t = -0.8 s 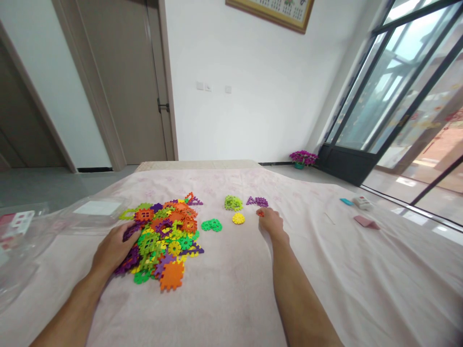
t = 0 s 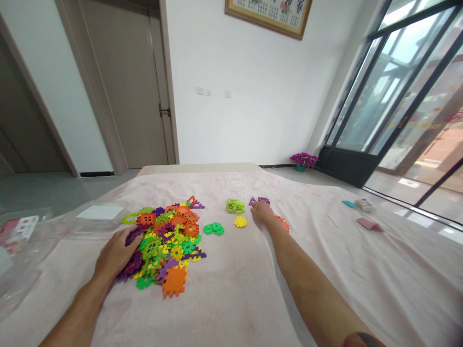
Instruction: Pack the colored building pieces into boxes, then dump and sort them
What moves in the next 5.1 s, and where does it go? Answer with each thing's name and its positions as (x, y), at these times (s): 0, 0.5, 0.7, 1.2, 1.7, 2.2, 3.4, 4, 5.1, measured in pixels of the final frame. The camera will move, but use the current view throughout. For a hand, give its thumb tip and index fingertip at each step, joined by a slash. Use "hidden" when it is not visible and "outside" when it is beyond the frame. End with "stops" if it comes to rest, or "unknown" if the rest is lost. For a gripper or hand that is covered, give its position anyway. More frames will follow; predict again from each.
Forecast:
orange open-frame piece: hidden (191, 227) (193, 227) (246, 204) (257, 210) (270, 218) stops
purple triangle piece: (199, 254) (199, 254) (199, 254) (199, 254) (199, 254) (198, 253) (254, 202) stops
green snowflake disc: (196, 239) (196, 239) (196, 239) (196, 239) (196, 239) (196, 239) (196, 239) (196, 238) (214, 226)
right hand: (255, 209)/(253, 207) (197, 235)/(196, 226) (197, 232)/(197, 232) (253, 204)/(248, 201) (261, 208)/(256, 205) (198, 261)/(201, 249) (223, 219)/(224, 216) (197, 246)/(199, 240) (187, 250)/(186, 242)

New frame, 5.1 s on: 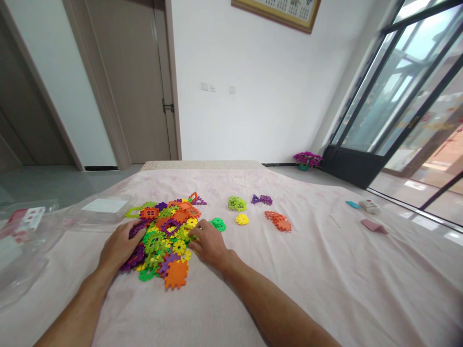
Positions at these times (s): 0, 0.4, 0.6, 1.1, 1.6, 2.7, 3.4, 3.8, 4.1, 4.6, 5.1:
lime green open-frame piece: (193, 235) (205, 221) (225, 209) (231, 202) stops
yellow snowflake disc: (199, 247) (199, 247) (199, 247) (199, 247) (199, 247) (199, 247) (240, 220) (245, 225) stops
yellow snowflake disc: hidden hidden hidden hidden hidden (197, 233) (197, 233) (197, 233) (197, 233) (198, 235) (241, 210)
right hand: (189, 245)/(188, 238) (211, 219)/(209, 223) (231, 207)/(229, 214) (216, 221)/(213, 218) (198, 239)/(199, 233) (195, 255)/(204, 242) (244, 213)/(242, 214) (217, 224)/(216, 225) (189, 243)/(197, 235) (198, 238)/(199, 232) (243, 211)/(242, 207)

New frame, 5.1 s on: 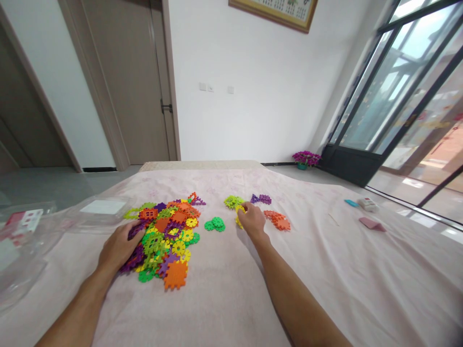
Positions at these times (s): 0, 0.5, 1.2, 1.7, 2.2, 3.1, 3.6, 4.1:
yellow snowflake disc: (239, 209) (252, 218) stops
yellow snowflake disc: (187, 235) (187, 235) (187, 235) (190, 239) (209, 229) (240, 213) (243, 221) (243, 221)
green snowflake disc: (194, 238) (194, 238) (194, 238) (194, 238) (194, 238) (194, 238) (192, 240) (206, 227)
right hand: (242, 210)/(241, 207) (199, 236)/(195, 229) (191, 244)/(197, 245) (195, 245)/(197, 247) unknown

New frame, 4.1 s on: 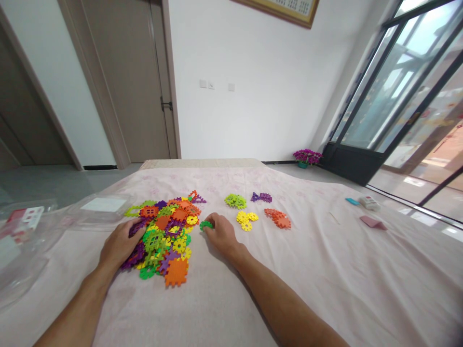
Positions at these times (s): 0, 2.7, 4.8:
green snowflake disc: (206, 225) (218, 221) hidden
right hand: (208, 228)/(207, 224) (225, 213)/(220, 212) (211, 225)/(203, 218)

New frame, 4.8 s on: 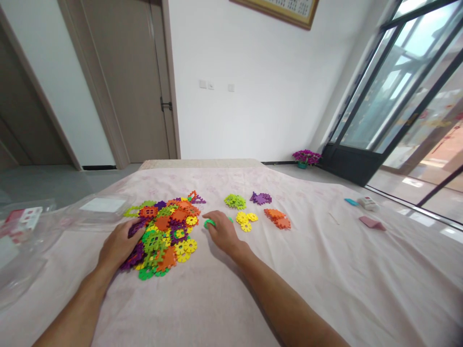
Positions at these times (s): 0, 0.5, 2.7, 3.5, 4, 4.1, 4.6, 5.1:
dark purple open-frame piece: (179, 234) (178, 235) (257, 196) hidden hidden hidden hidden hidden
yellow snowflake disc: (190, 246) (190, 246) (190, 246) (193, 243) (237, 209) (242, 215) stops
right hand: (211, 225)/(203, 218) (186, 245)/(178, 236) unknown

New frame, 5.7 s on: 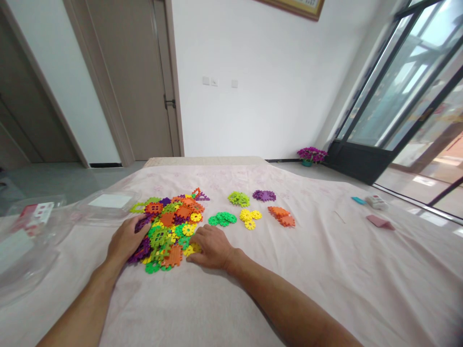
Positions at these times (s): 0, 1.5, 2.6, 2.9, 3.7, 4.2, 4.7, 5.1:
yellow snowflake disc: (190, 250) (236, 221) (243, 219) (241, 219) (252, 220) stops
green snowflake disc: (184, 242) (184, 242) (184, 242) (184, 242) (184, 242) (186, 240) (208, 219) (221, 215)
right hand: (185, 263)/(192, 246) (238, 209)/(233, 207) (239, 211)/(244, 213) (240, 217)/(238, 212) (198, 241)/(196, 236) (187, 248)/(194, 246) (214, 218)/(214, 223) (224, 214)/(222, 213)

